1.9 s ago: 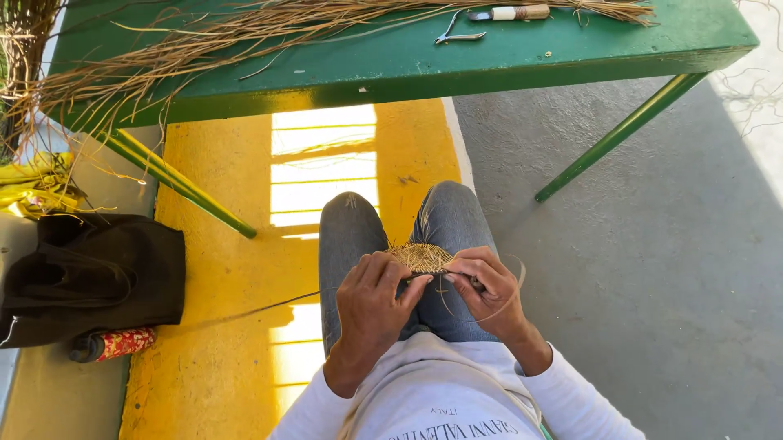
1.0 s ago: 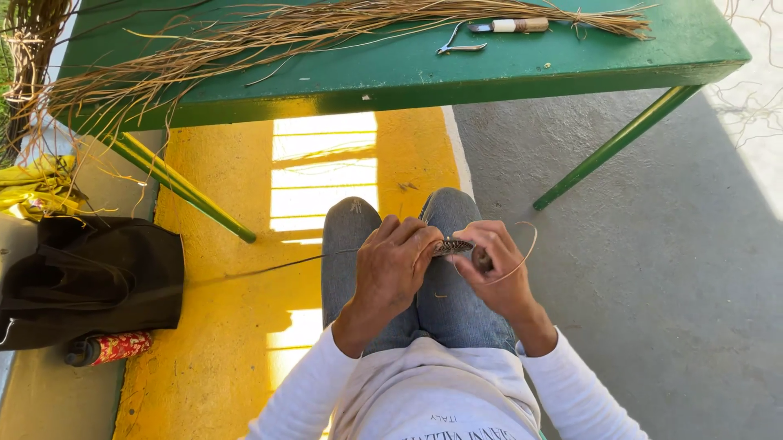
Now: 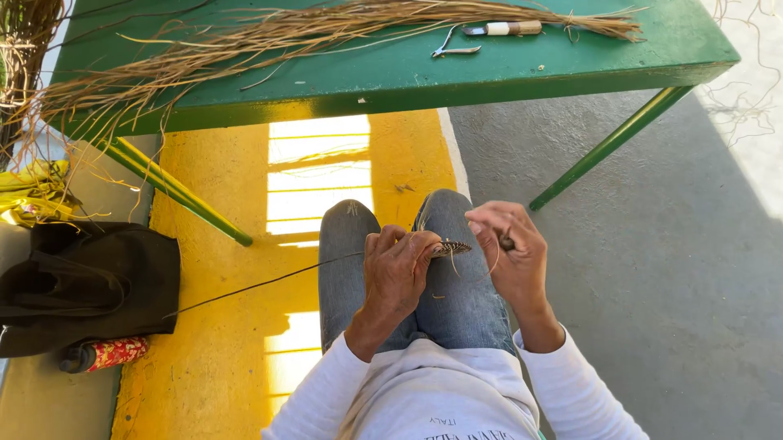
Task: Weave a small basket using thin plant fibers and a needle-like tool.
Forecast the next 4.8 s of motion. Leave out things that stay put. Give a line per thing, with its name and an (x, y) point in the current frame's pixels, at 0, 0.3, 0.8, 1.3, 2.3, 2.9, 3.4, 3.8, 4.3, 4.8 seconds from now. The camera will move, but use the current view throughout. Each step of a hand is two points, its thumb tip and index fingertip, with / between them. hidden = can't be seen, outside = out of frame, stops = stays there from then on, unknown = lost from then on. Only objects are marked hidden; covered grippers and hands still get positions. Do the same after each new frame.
small woven basket piece: (445, 248) (449, 250) (449, 250) (447, 248) (450, 234) (455, 235) (449, 240) stops
needle-like awl with blue tip: (505, 243) (504, 242) (493, 243) (489, 241) (481, 250) (614, 301) (506, 234) stops
thin tan weaving fiber: (494, 260) (478, 278) (495, 261) (492, 252) (469, 196) (513, 256) (485, 235) (496, 232) stops
left hand: (442, 247)/(438, 240) (441, 251)/(438, 243) (442, 252)/(439, 242) (443, 249)/(439, 242) (450, 227)/(446, 221) (453, 232)/(446, 227) (443, 235)/(446, 222) (445, 238)/(444, 224) (446, 240)/(445, 228) (447, 241)/(446, 230)
right hand: (474, 225)/(472, 215) (474, 221)/(475, 213) (461, 234)/(457, 230) (458, 233)/(452, 241) (459, 231)/(459, 227) (581, 262)/(594, 262) (477, 214)/(473, 206) (470, 213)/(468, 209) stops

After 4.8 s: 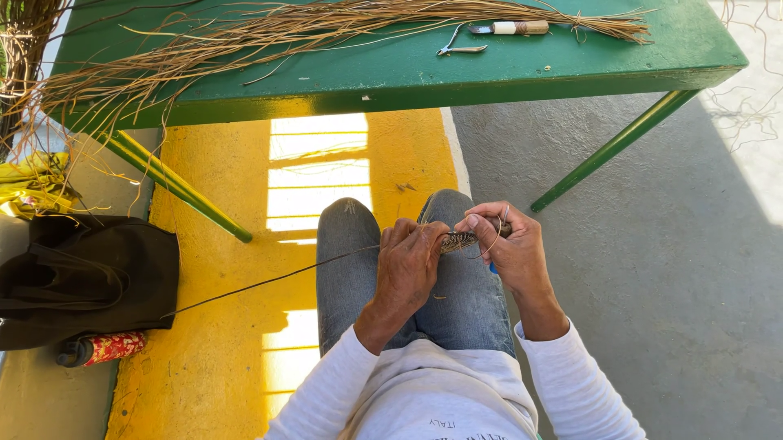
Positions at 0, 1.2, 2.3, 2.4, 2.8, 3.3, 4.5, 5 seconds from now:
needle-like awl with blue tip: (503, 232) (481, 244) (543, 236) (515, 225) (501, 224) (502, 229) (560, 297) (503, 232)
thin tan weaving fiber: (498, 233) (479, 182) (489, 225) (485, 226) (494, 232) (490, 230) (493, 253) (482, 233)
left hand: (448, 241)/(447, 231) (442, 222)/(443, 211) (444, 228)/(445, 219) (444, 231)/(445, 214) (445, 235)/(441, 222) (447, 236)/(447, 224) (447, 227)/(442, 221) (444, 234)/(444, 218)
right hand: (472, 217)/(471, 215) (454, 228)/(464, 217) (518, 207)/(523, 197) (489, 204)/(481, 190) (470, 209)/(468, 205) (472, 214)/(464, 218) (525, 267)/(533, 259) (475, 212)/(471, 199)

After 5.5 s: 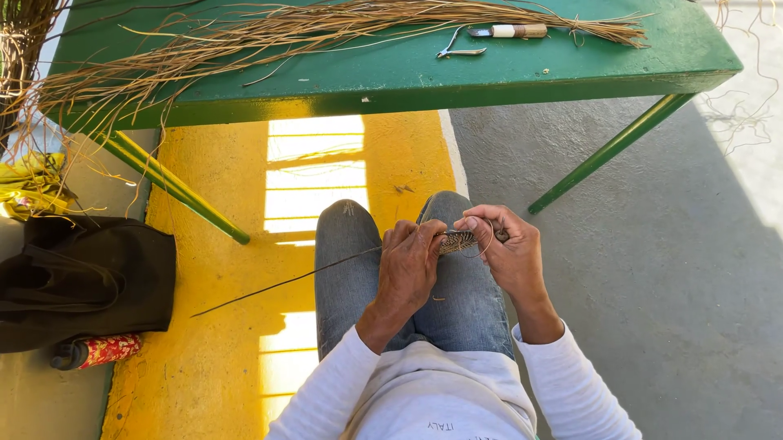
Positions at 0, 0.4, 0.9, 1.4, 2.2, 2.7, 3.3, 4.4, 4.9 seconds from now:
small woven basket piece: (453, 241) (454, 242) (453, 234) (456, 235) (455, 260) (436, 263) (449, 264) (463, 253) (465, 256)
needle-like awl with blue tip: (500, 235) (501, 233) (480, 271) (499, 288) (515, 267) (509, 280) (502, 280) (505, 264) (563, 256)
thin tan weaving fiber: (491, 237) (488, 233) (480, 220) (457, 250) (462, 285) hidden hidden hidden (512, 239)
left hand: (446, 241)/(445, 228) (448, 242)/(446, 230) (442, 232)/(452, 213) (446, 232)/(444, 221) (457, 270)/(453, 244) (430, 281)/(425, 272) (455, 293)/(454, 272) (468, 242)/(467, 237) (460, 252)/(480, 241)
right hand: (471, 221)/(468, 213) (470, 222)/(462, 222) (456, 251)/(460, 241) (474, 276)/(474, 269) (485, 262)/(485, 239) (477, 278)/(473, 270) (473, 278)/(471, 268) (483, 244)/(489, 239) (532, 224)/(553, 212)

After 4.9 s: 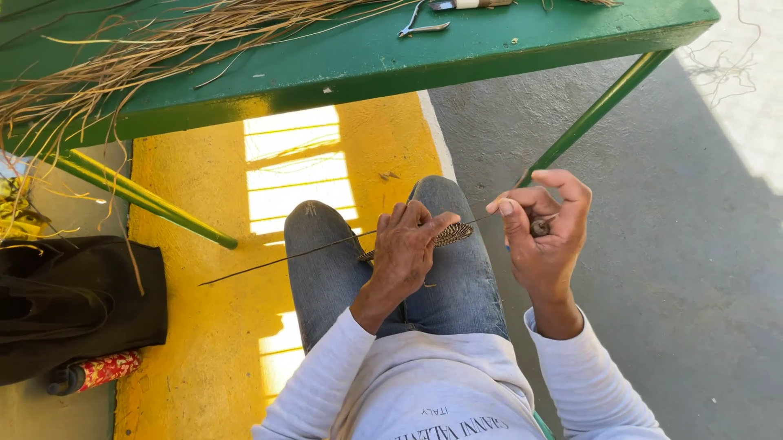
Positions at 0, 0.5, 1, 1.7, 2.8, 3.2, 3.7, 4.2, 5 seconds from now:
needle-like awl with blue tip: (537, 227) (496, 220) (487, 225) (474, 239) (481, 248) (501, 257) (479, 229) stops
thin tan weaving fiber: (485, 215) (453, 214) (448, 222) (457, 210) (452, 232) (458, 234) (454, 222) (462, 223) (459, 227)
left hand: (438, 233)/(457, 219) (442, 229)/(443, 221) (441, 229)/(442, 222) (438, 225)/(438, 220) (435, 223)/(449, 208) (434, 227)/(445, 212) (429, 228)/(434, 216) (434, 229)/(432, 220) (436, 230)/(436, 223)
right hand: (503, 198)/(523, 182) (466, 202)/(465, 193) (458, 215)/(456, 209) (452, 223)/(454, 218) (453, 228)/(455, 224) (475, 237)/(476, 230) (453, 211)/(449, 200) (454, 208)/(453, 203) (450, 215)/(447, 213)

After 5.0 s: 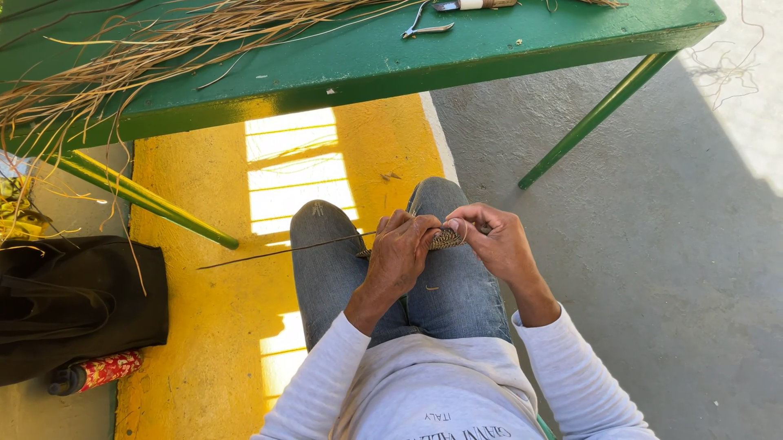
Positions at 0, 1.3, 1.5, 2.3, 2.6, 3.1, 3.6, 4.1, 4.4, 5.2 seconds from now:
needle-like awl with blue tip: (483, 229) (510, 246) (508, 239) (499, 233) (496, 244) (495, 259) (496, 260) (491, 253) (492, 243) (490, 259)
thin tan weaving fiber: (464, 231) (471, 235) (487, 208) (478, 222) (477, 222) (479, 216) (474, 229) (461, 230) (467, 223) (467, 244)
right hand: (455, 219)/(451, 217) (481, 221)/(482, 215) (492, 206)/(495, 200) (473, 209)/(473, 207) (474, 210)/(473, 209) (467, 223)/(459, 228) (466, 224)/(457, 231) (464, 233)/(460, 228) (463, 232)/(460, 225) (470, 242)/(476, 240)

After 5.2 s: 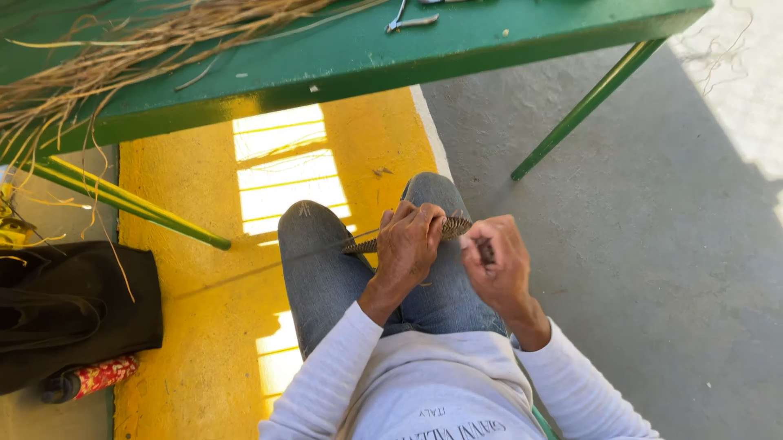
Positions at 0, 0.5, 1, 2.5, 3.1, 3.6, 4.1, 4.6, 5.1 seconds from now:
needle-like awl with blue tip: (486, 252) (478, 244) (495, 234) (489, 250) (492, 221) (505, 229) (498, 223) (491, 235) (490, 244)
thin tan weaving fiber: (461, 237) (457, 213) (474, 213) (456, 220) (464, 203) (471, 219) (470, 206) (468, 210) (466, 215)
right hand: (465, 235)/(471, 232) (459, 224)/(460, 218) (477, 202)/(488, 185) (461, 214)/(458, 213) (466, 209)/(465, 196) (476, 212)/(476, 209) (474, 202)/(472, 193) (466, 203)/(464, 199) (465, 207)/(460, 204)

